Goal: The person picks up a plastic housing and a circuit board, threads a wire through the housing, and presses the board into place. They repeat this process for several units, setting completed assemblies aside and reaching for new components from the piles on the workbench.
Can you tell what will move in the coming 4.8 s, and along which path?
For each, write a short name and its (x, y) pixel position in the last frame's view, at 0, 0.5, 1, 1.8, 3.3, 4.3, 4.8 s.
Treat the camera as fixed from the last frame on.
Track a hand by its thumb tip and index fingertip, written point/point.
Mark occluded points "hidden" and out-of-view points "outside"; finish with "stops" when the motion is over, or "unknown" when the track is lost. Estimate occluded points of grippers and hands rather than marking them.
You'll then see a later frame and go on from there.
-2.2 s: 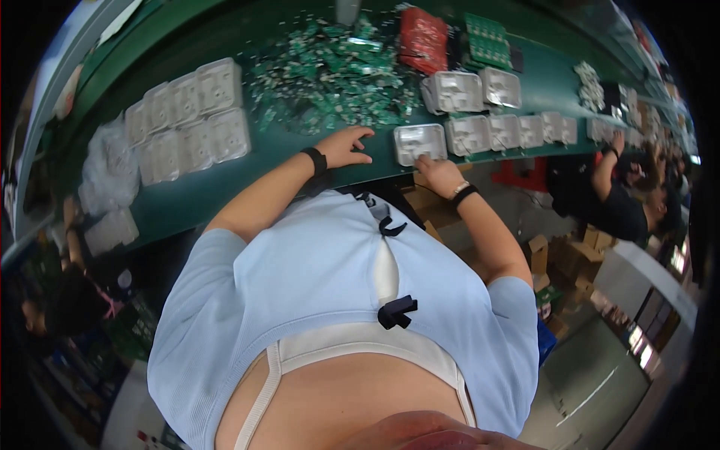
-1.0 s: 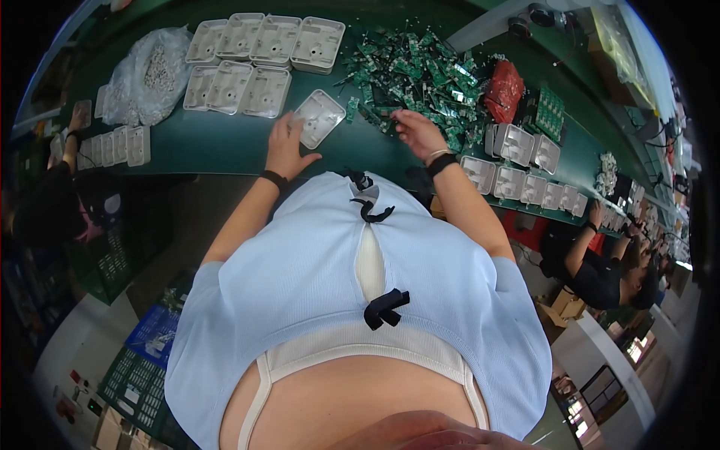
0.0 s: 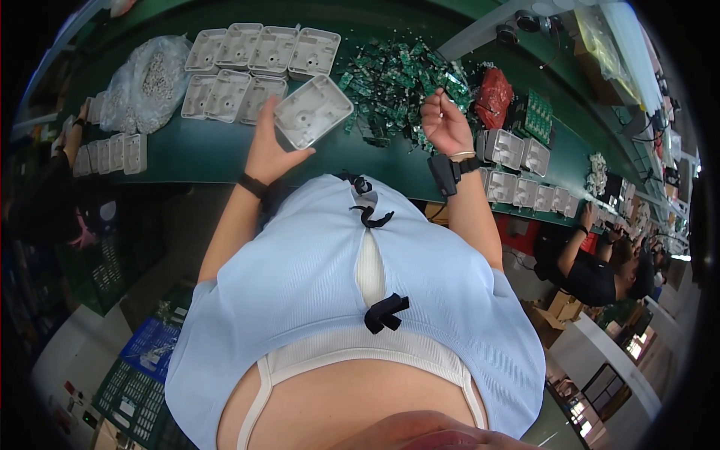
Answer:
white plastic housing: (313, 110) (363, 101) (367, 102) (369, 125) (414, 136) (401, 125) (400, 132)
green circuit board with wire: (454, 90) (418, 67) (398, 73) (416, 96) hidden (412, 163) (407, 165)
left hand: (302, 148)/(273, 95) (344, 140)/(326, 65) (351, 143)/(339, 68) (346, 156)/(357, 82) (388, 166)/(406, 107) (378, 162)/(385, 93) (385, 166)/(388, 100)
right hand: (441, 98)/(437, 95) (390, 111)/(390, 104) (377, 118)/(379, 111) (410, 131)/(419, 119) (425, 176)/(431, 161) (400, 172)/(408, 158) (400, 175)/(406, 160)

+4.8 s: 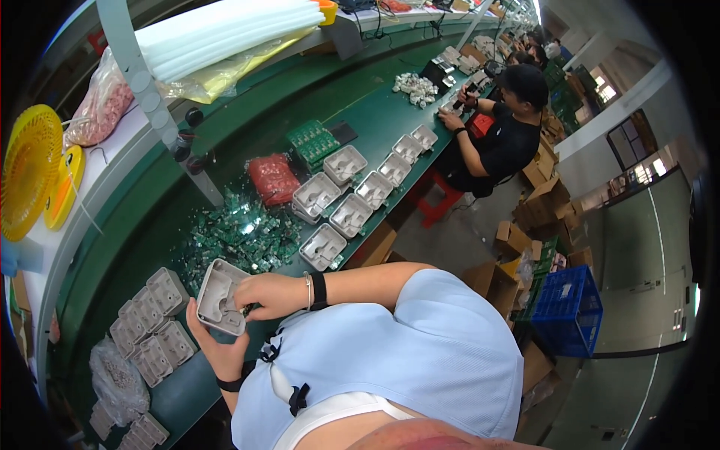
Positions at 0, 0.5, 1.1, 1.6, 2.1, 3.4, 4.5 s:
white plastic housing: (225, 297) (221, 297) (227, 296) (279, 297) (301, 278) stops
white plastic housing: (177, 343) (177, 343) (177, 343) (177, 343) (177, 343) (212, 340) (215, 345)
green circuit board with wire: (249, 309) (241, 322) (251, 317) (286, 321) hidden hidden (308, 292)
left hand: (240, 324)/(192, 297) (237, 326)/(192, 297) (243, 327)/(196, 293) (281, 324)/(255, 287) (277, 322)/(260, 303) (238, 357)/(230, 354) (235, 365)/(197, 352)
right hand: (252, 319)/(244, 309) (250, 326)/(243, 318) (252, 314)/(241, 307) (294, 315)/(290, 314) (318, 297)/(312, 295) (237, 243)/(246, 248) (239, 222)/(240, 231)

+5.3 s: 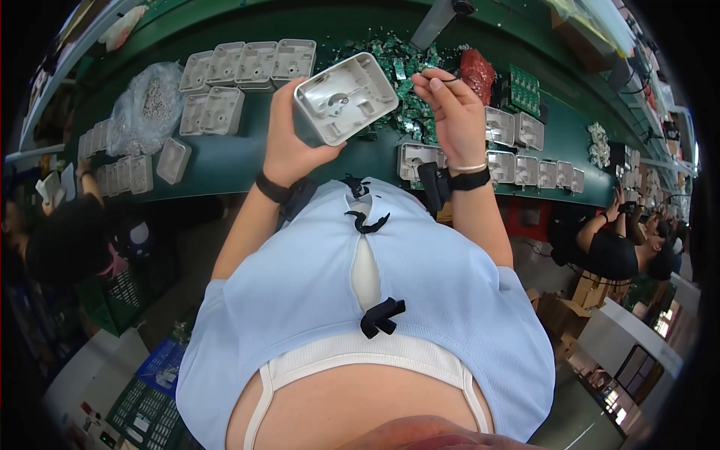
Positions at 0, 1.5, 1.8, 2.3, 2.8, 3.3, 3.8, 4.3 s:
white plastic housing: (345, 98) (391, 97) (399, 100) (410, 103) (413, 116) (407, 116) (393, 128) (369, 160)
green circuit board with wire: hidden (430, 85) (425, 95) (451, 98) (443, 104) (409, 160) (386, 165) (358, 188)
left hand: (339, 142)/(301, 80) (363, 141)/(346, 72) (368, 142)/(349, 69) (372, 146)/(359, 68) (381, 157)/(376, 79) (373, 154)/(369, 81) (361, 161)/(365, 97) (341, 189)/(344, 140)
right hand: (434, 81)/(427, 74) (377, 120)/(378, 113) (380, 124)/(380, 117) (426, 112)/(441, 102) (436, 119)/(451, 99) (407, 163)/(408, 154) (389, 166)/(389, 159) (359, 190)/(361, 186)

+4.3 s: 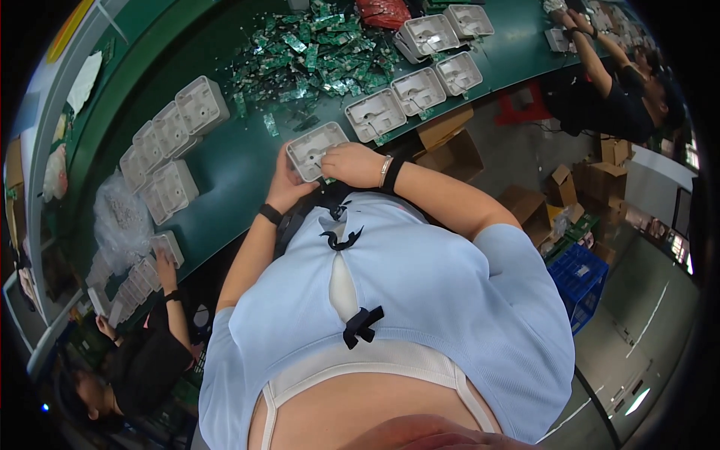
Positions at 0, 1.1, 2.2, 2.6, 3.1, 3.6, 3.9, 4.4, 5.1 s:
white plastic housing: (419, 91) (430, 88) (534, 44) (534, 51) stops
white plastic housing: (459, 74) (465, 76) (548, 42) stops
white plastic housing: (376, 115) (394, 109) (514, 55) stops
white plastic housing: (318, 151) (338, 139) (486, 62) stops
white plastic housing: (175, 186) (175, 186) (175, 186) (175, 186) (175, 186) (175, 192) (204, 201) (195, 171) (227, 140)
green circuit board with wire: (382, 139) (393, 138) (517, 77) (517, 76) hidden hidden hidden hidden hidden
green circuit board with wire: (328, 179) (346, 162) (486, 89) (490, 86) hidden hidden hidden hidden hidden
green circuit board with wire: hidden hidden hidden hidden hidden (292, 47) (293, 53) (293, 66) (295, 97)
left hand: (315, 186)/(291, 138) (324, 171)/(310, 137) (474, 98)/(463, 83) (417, 112)/(412, 103) (207, 184)/(169, 196) (202, 198)/(167, 206) (234, 212)/(189, 214) (236, 186)/(171, 183) (269, 159)/(195, 136)
right hand: (331, 178)/(330, 174) (443, 91)/(447, 88) (535, 62)/(536, 58) (515, 96)/(514, 92) (406, 117)/(402, 112) (303, 57)/(301, 59) (273, 41)/(271, 47) (289, 45)/(288, 43) (270, 132)/(257, 135)

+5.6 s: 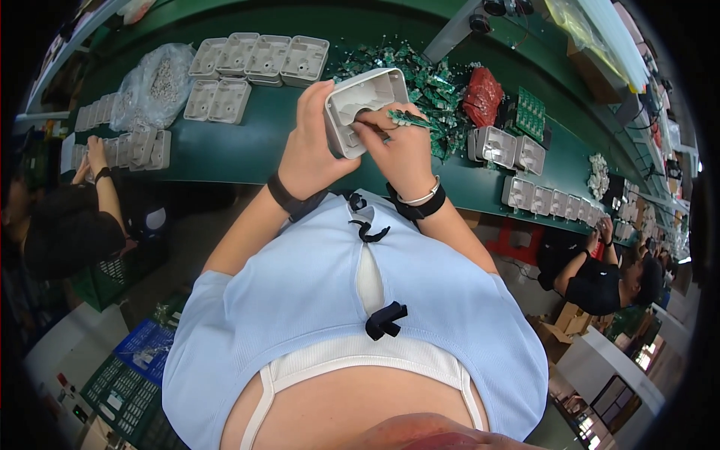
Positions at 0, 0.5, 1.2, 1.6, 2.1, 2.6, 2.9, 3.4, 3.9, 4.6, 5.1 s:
white plastic housing: (367, 110) (356, 99) (339, 95) (353, 107) (355, 120) (344, 120) (329, 122) (347, 140) (481, 192) (491, 187) (492, 186)
white plastic housing: (229, 100) (229, 100) (229, 100) (229, 100) (229, 100) (229, 100) (229, 100) (229, 100) (231, 99) (250, 120) (309, 155)
white plastic housing: (200, 100) (200, 100) (200, 100) (200, 100) (200, 100) (200, 100) (200, 100) (200, 100) (202, 99) (220, 117) (274, 139)
green circuit board with wire: (409, 119) (398, 108) (388, 114) (365, 138) (383, 145) (352, 159) (333, 157) (346, 171) hidden hidden hidden
left hand: (353, 148)/(333, 83) (340, 138)/(316, 75) (336, 132)/(301, 72) (337, 142)/(321, 80) (342, 153)/(328, 90) (335, 152)/(314, 91) (326, 153)/(306, 98) (322, 167)/(319, 112) (235, 116)/(207, 97) (258, 141)/(237, 127) (310, 181)/(293, 158)
right hand: (367, 128)/(367, 117) (423, 105)/(417, 97) (381, 132)/(384, 101) (368, 150)/(359, 126) (373, 154)/(367, 137) (358, 159)/(357, 148) (340, 154)/(335, 143) (353, 168)/(350, 165) (475, 213)/(472, 207) (488, 206)/(487, 198) (450, 138)/(453, 137)

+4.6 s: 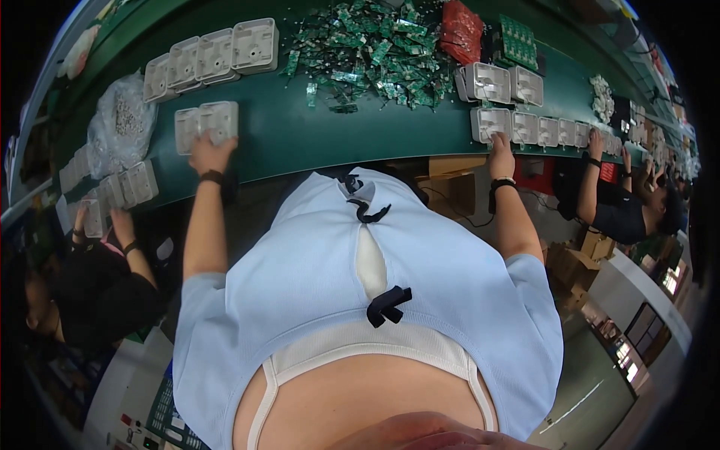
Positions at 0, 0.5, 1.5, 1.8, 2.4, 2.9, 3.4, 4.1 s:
white plastic housing: (218, 123) (288, 139) (336, 128) (334, 131) (370, 112) (389, 116) (388, 131) (401, 116)
white plastic housing: (189, 130) (249, 134) stops
green circuit board with wire: hidden (435, 92) (400, 81) (383, 83) (360, 85) (380, 67) (377, 78) hidden
left hand: (234, 139)/(210, 132) (298, 163)/(274, 144) (328, 139)/(289, 80) (332, 138)/(293, 77) (342, 131)/(310, 70) (338, 131)/(324, 64) (336, 137)/(337, 73) (352, 135)/(332, 68)
right hand: (491, 145)/(489, 136) (434, 81)/(438, 79) (354, 115)/(349, 107) (345, 122)/(341, 114) (342, 117)/(341, 112) (374, 99)/(380, 85) (377, 126)/(383, 118) (360, 144)/(368, 136)

